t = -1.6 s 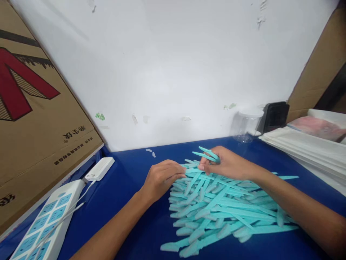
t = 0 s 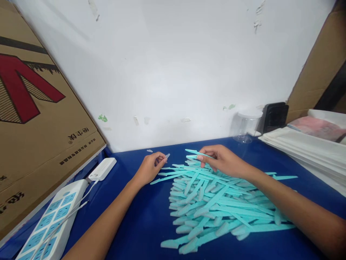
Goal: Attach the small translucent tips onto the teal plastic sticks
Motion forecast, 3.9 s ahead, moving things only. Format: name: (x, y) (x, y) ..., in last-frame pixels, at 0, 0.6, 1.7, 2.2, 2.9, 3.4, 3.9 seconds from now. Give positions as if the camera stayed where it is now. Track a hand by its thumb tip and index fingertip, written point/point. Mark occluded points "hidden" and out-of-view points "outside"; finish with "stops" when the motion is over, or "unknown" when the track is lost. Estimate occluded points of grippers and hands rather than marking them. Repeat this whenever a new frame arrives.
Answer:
small translucent tip: (167, 156) (174, 160) (183, 166) hidden hidden hidden hidden
small translucent tip: (150, 150) (150, 150) (150, 150) hidden hidden (152, 154) (166, 154)
teal plastic stick: (200, 154) (195, 158) (193, 162) (202, 161) (201, 155) (201, 155) hidden
teal plastic stick: (197, 158) (193, 164) (193, 169) hidden hidden hidden hidden
left hand: (167, 159)/(167, 161) (169, 163)/(173, 160) (177, 174)/(186, 168) (166, 158)/(168, 153) (153, 155)/(153, 151) (151, 156)/(156, 151) (164, 152)/(164, 151)
right hand: (198, 158)/(200, 164) (194, 164)/(197, 171) (192, 169)/(192, 174) (197, 163)/(197, 169) (199, 157)/(197, 161) (199, 156)/(197, 160) unknown

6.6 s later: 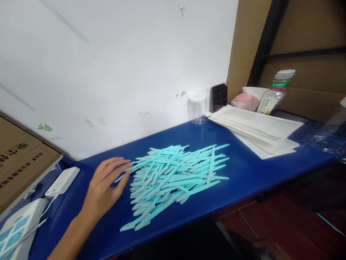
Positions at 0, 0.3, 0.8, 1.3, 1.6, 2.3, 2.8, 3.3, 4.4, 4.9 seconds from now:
pile of teal plastic sticks: (170, 177) (170, 177) (170, 177) (170, 177) (170, 177) (170, 177) (170, 177) (170, 177) (165, 172) (162, 179)

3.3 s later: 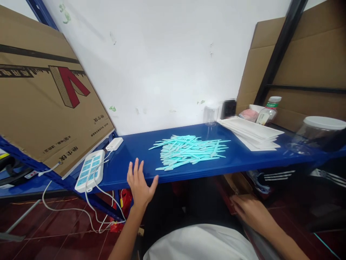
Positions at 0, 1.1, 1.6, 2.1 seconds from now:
left hand: (156, 174)/(145, 161) (180, 157)/(166, 139) (174, 163)/(158, 147) unknown
right hand: (234, 204)/(232, 203) (194, 154)/(201, 135) (194, 159)/(199, 136) (200, 150)/(202, 135)

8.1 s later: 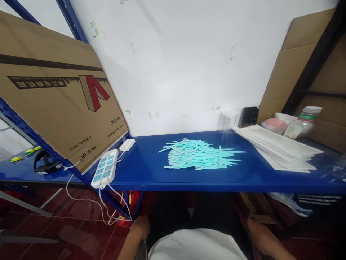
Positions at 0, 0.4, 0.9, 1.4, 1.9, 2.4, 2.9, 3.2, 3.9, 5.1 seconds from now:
left hand: (150, 221)/(147, 221) (172, 211)/(174, 209) (181, 131)/(179, 135) (181, 137)/(181, 139) (181, 137)/(181, 137) (181, 137)/(181, 138) (182, 138)/(181, 140) (182, 138)/(182, 138) (183, 136)/(182, 135) (183, 133)/(181, 132)

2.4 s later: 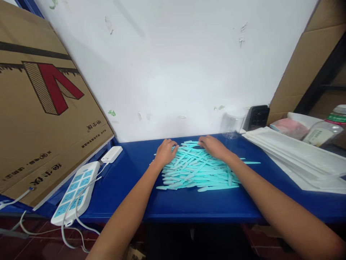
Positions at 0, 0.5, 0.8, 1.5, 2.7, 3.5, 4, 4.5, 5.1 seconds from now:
left hand: (178, 146)/(178, 146) (179, 147)/(178, 149) (179, 147)/(179, 146) (180, 144)/(178, 143) (181, 141)/(178, 139) (179, 140)/(179, 141) (179, 140)/(180, 144) stops
right hand: (199, 143)/(200, 146) (202, 141)/(203, 144) (201, 140)/(202, 144) (197, 141)/(198, 146) (195, 141)/(198, 147) (194, 141)/(197, 147) (194, 141)/(194, 146) (192, 143)/(188, 142) (195, 139)/(191, 137)

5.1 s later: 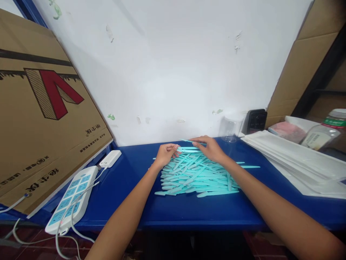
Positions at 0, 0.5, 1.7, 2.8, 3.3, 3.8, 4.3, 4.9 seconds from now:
left hand: (179, 146)/(180, 148) (180, 146)/(180, 149) (181, 146)/(181, 150) (180, 144)/(180, 151) (179, 144)/(172, 155) stops
right hand: (193, 143)/(189, 141) (191, 148)/(187, 146) (189, 150)/(191, 154) (188, 151)/(189, 154) (188, 151)/(188, 154) (188, 151)/(188, 155) (188, 149)/(197, 157) (187, 149)/(196, 157)

